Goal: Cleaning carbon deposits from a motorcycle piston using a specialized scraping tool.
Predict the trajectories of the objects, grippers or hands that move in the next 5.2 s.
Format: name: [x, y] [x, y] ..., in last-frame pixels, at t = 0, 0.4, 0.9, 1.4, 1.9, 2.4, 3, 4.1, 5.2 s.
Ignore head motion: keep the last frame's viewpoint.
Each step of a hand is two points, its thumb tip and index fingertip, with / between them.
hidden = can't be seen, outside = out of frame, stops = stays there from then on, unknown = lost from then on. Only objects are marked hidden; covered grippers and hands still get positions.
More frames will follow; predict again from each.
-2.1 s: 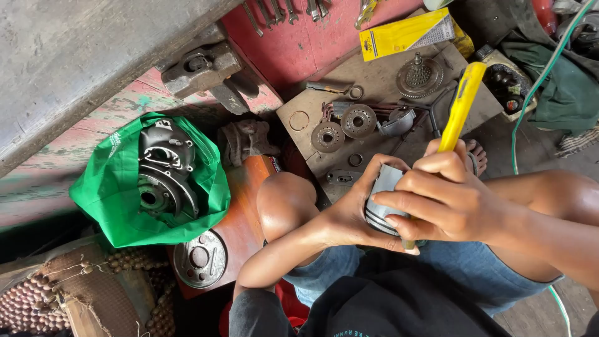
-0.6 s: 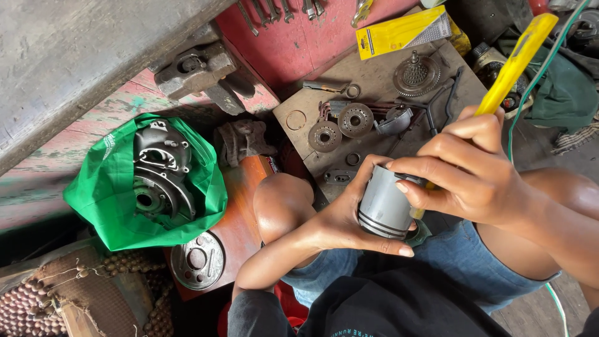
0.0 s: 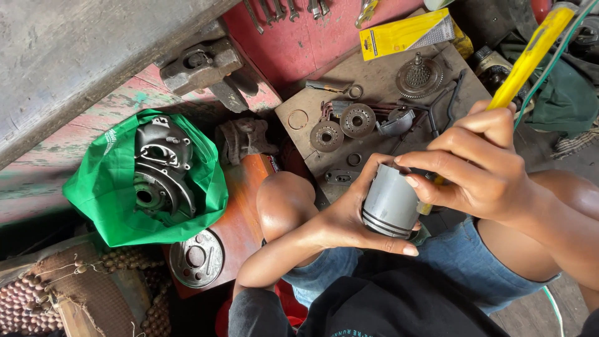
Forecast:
yellow scraping tool: [496, 107] [462, 140] [451, 149] [444, 146] [440, 154] [432, 154] [440, 144] [427, 147] [439, 144]
left hand: [405, 255]/[405, 173] [405, 252]/[405, 175] [411, 257]/[416, 185] [415, 254]/[417, 180] [407, 252]/[407, 181] [397, 248]/[404, 178] [408, 254]/[408, 184] stops
right hand: [404, 168]/[402, 161] [392, 205]/[387, 191] [392, 212]/[385, 193] [392, 210]/[387, 190] [391, 218]/[386, 199] [386, 217]/[380, 201] [391, 209]/[385, 184] [382, 213]/[369, 182] [383, 210]/[375, 174]

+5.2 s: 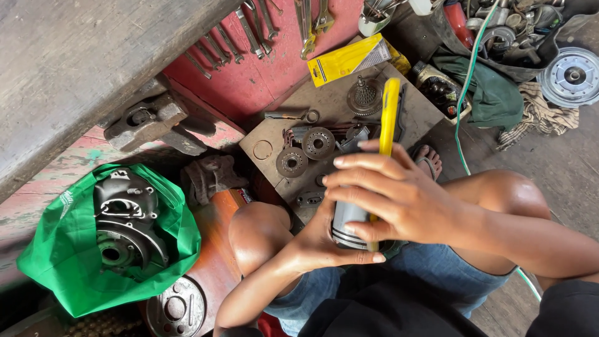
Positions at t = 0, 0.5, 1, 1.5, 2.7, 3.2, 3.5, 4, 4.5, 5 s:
grey metal piston: [353, 219] [352, 219] [351, 216] [351, 217] [353, 214] [355, 212] [363, 211] [362, 209] [358, 211] [359, 213]
yellow scraping tool: [385, 157] [382, 159] [382, 158] [379, 162] [375, 163] [375, 157] [388, 135] [381, 145] [373, 157] [370, 161]
left hand: [374, 260]/[368, 192] [371, 260]/[365, 189] [372, 258]/[370, 178] [371, 258]/[373, 178] [376, 255]/[374, 187] [376, 250]/[363, 179] [378, 249]/[362, 185] [377, 248]/[359, 174] [375, 249]/[359, 181] [380, 251]/[366, 187]
right hand: [345, 227]/[332, 193] [347, 228]/[331, 194] [348, 228]/[331, 194] [344, 228]/[330, 197] [344, 229]/[330, 201] [343, 223]/[334, 193] [351, 200]/[338, 166] [347, 211]/[335, 178] [343, 225]/[330, 192] [343, 226]/[329, 197]

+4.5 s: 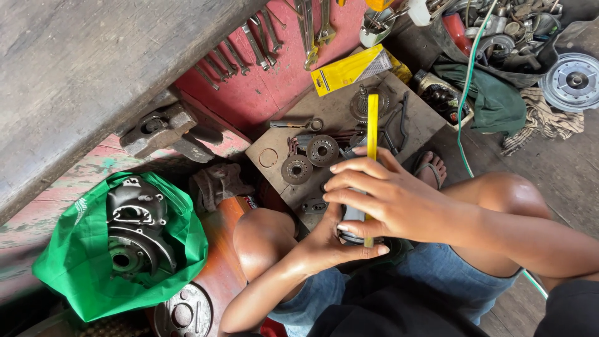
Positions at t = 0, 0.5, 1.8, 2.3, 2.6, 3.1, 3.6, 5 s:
yellow scraping tool: [372, 163] [369, 166] [383, 141] [374, 152] [376, 152] [388, 140] [387, 142] [370, 169]
right hand: [343, 229]/[331, 197] [343, 231]/[329, 202] [347, 207]/[337, 173] [344, 219]/[332, 184] [343, 214]/[341, 184] [353, 194]/[351, 166] [351, 201]/[348, 170] [346, 231]/[339, 206]

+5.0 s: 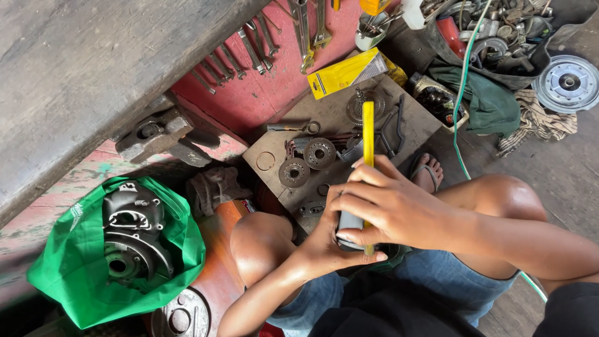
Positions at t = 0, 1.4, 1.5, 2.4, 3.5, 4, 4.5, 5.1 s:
yellow scraping tool: [369, 170] [378, 150] [380, 150] [369, 151] [367, 147] [361, 173] [367, 170] [363, 166]
right hand: [345, 233]/[338, 208] [348, 212]/[339, 188] [349, 212]/[339, 188] [340, 211]/[333, 190] [335, 207]/[333, 188] [341, 234]/[331, 216] [342, 234]/[333, 213] [339, 229]/[330, 209]

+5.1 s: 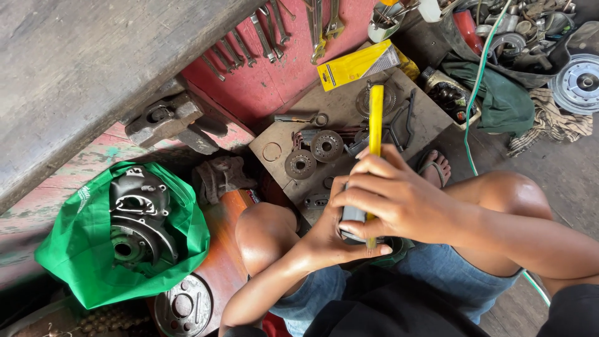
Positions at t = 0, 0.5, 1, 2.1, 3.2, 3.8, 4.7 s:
yellow scraping tool: [374, 161] [379, 154] [386, 140] [392, 136] [390, 141] [380, 158] [391, 125]
left hand: [384, 250]/[371, 183] [383, 248]/[366, 185] [384, 247]/[364, 186] [387, 249]/[368, 185] [386, 246]/[365, 181] [386, 243]/[363, 176] [385, 236]/[358, 172]
right hand: [346, 223]/[338, 202] [347, 214]/[340, 193] [349, 204]/[341, 182] [354, 208]/[350, 181] [355, 210]/[348, 185] [350, 223]/[340, 206] [352, 194]/[345, 175]

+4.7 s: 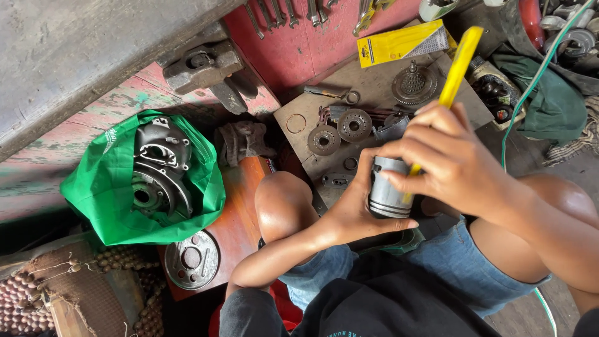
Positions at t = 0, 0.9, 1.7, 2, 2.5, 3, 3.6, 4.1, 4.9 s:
yellow scraping tool: [444, 109] [458, 94] [439, 120] [464, 99] [456, 106] [455, 111] [447, 127] [443, 129] [461, 98]
left hand: [412, 224]/[395, 155] [410, 219]/[392, 149] [408, 216]/[402, 144] [412, 217]/[401, 147] [409, 217]/[404, 152] [409, 218]/[402, 153] [412, 225]/[409, 153] [414, 229]/[405, 152] [415, 227]/[398, 153]
right hand: [386, 176]/[382, 155] [389, 157]/[393, 141] [376, 183]/[376, 171] [385, 162]/[396, 149] [381, 168]/[396, 156] [380, 175]/[389, 159] [386, 189]/[386, 176] [385, 194]/[382, 178] [393, 158]/[396, 145]

